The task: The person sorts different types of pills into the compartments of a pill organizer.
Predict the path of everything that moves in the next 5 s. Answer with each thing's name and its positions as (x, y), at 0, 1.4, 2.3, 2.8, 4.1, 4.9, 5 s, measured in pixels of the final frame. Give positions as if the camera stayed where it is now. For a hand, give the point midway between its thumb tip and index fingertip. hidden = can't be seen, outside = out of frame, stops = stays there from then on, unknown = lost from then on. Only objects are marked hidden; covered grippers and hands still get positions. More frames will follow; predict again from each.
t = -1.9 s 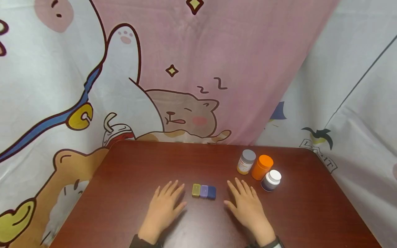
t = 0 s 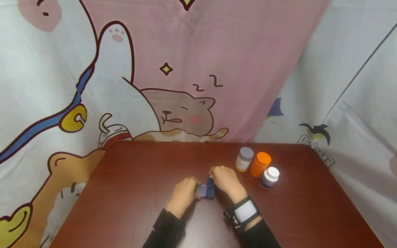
white pill bottle with dark label: (269, 178) (269, 178) (259, 186) (225, 208) (209, 216) stops
white bottle cap: (273, 172) (273, 172) (263, 180) (228, 202) (210, 212) stops
left hand: (200, 194) (201, 192) (210, 202) (210, 213) (213, 218) stops
right hand: (209, 178) (273, 174) (262, 181) (225, 204) (206, 216) (210, 213) (212, 215)

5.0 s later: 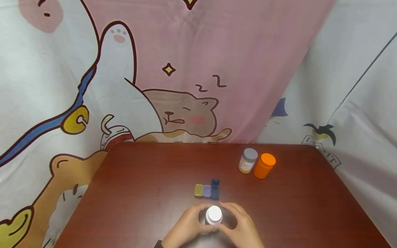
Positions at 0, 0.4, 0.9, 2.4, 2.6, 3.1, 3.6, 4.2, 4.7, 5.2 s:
white bottle cap: (215, 213) (214, 214) (214, 215) (214, 215) (214, 214) (219, 211) (252, 222) (280, 229) stops
left hand: (217, 220) (217, 219) (216, 222) (217, 221) (216, 221) (217, 221) (216, 222) (209, 219) (200, 194) (207, 192)
right hand: (216, 218) (210, 219) (211, 220) (210, 219) (212, 218) (216, 215) (251, 227) (278, 237) stops

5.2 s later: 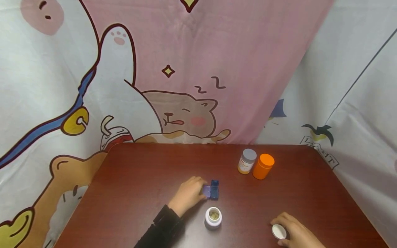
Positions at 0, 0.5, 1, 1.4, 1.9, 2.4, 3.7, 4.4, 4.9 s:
white pill bottle with dark label: (213, 218) (213, 218) (213, 219) (216, 215) (228, 197) (227, 190) (225, 189) stops
right hand: (275, 238) (239, 227) (212, 219) (214, 218) (224, 202) (224, 192) stops

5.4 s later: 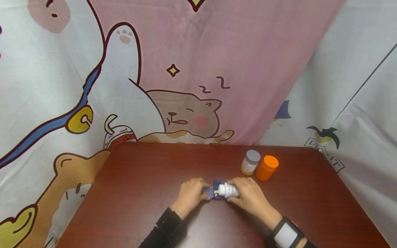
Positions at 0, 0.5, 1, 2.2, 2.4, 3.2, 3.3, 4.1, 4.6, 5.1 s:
white pill bottle with dark label: (230, 190) (229, 201) (223, 213) (221, 222) stops
white bottle cap: (282, 234) (282, 234) (282, 234) (282, 234) (282, 234) (282, 234) (282, 234) (282, 234) (283, 233) (275, 227)
left hand: (209, 195) (209, 195) (209, 195) (209, 195) (209, 193) (207, 209) (209, 214) (223, 226) stops
right hand: (227, 194) (225, 202) (220, 216) (222, 226) (221, 227) (225, 226) (229, 226) (270, 230) (279, 238) (271, 233)

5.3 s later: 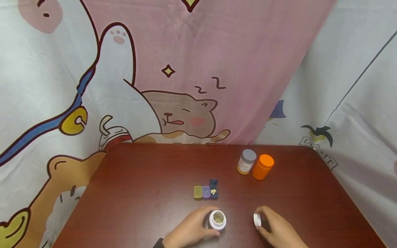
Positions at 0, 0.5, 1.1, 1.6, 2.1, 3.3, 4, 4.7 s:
white bottle cap: (257, 220) (239, 203) (220, 215) stops
right hand: (256, 225) (237, 208) (218, 219) (215, 221) (217, 218) (219, 214) (215, 221) (215, 222)

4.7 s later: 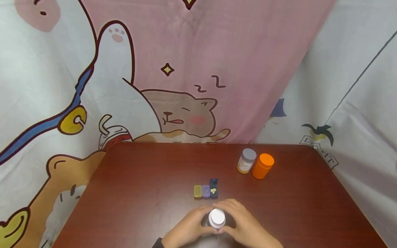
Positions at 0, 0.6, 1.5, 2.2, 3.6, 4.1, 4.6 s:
white pill bottle with dark label: (216, 221) (216, 221) (216, 221) (217, 221) (217, 222) (217, 222) (226, 215)
white bottle cap: (218, 216) (217, 216) (218, 217) (218, 216) (218, 218) (218, 218) (229, 210)
right hand: (215, 222) (215, 218) (212, 222) (217, 217) (211, 222) (211, 221) (224, 213)

